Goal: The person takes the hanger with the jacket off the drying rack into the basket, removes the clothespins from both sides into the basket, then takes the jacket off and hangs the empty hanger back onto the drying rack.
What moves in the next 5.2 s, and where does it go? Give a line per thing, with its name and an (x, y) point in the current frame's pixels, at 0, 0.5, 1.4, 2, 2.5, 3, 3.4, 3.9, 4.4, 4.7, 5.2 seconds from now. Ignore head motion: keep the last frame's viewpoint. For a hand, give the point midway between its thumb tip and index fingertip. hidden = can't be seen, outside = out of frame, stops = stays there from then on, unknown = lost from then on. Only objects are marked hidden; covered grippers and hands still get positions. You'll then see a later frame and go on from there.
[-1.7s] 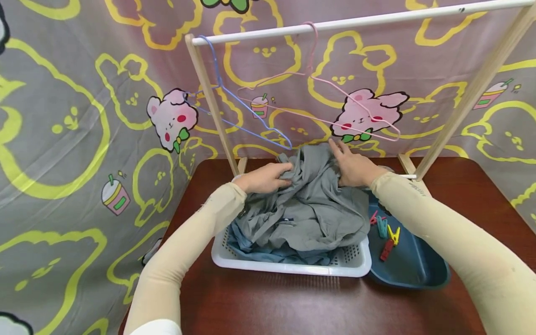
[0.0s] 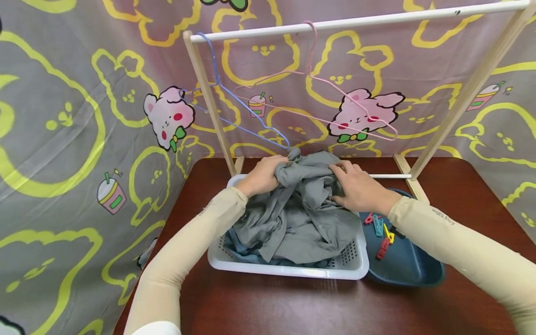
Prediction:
grey jacket: (300, 208) (291, 214) (289, 215) (291, 219) (290, 214) (286, 218) (284, 222) (290, 225) (292, 222) (291, 224) (286, 226)
left hand: (289, 169) (273, 174) (267, 207) (279, 222) (274, 219) (272, 209) (280, 193) (273, 212) stops
right hand: (330, 181) (341, 191) (340, 173) (297, 173) (304, 175) (303, 214) (303, 220) (317, 188) (326, 162) (319, 170) (304, 226)

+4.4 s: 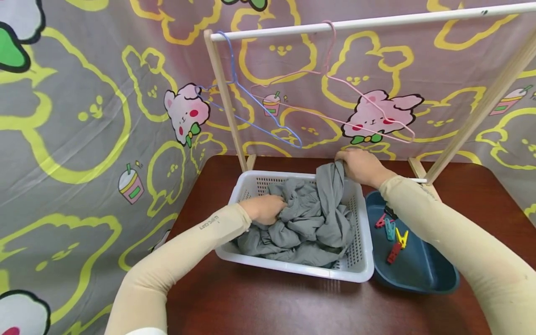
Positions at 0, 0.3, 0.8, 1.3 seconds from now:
right hand: (339, 162) (333, 171) (315, 225) (323, 237)

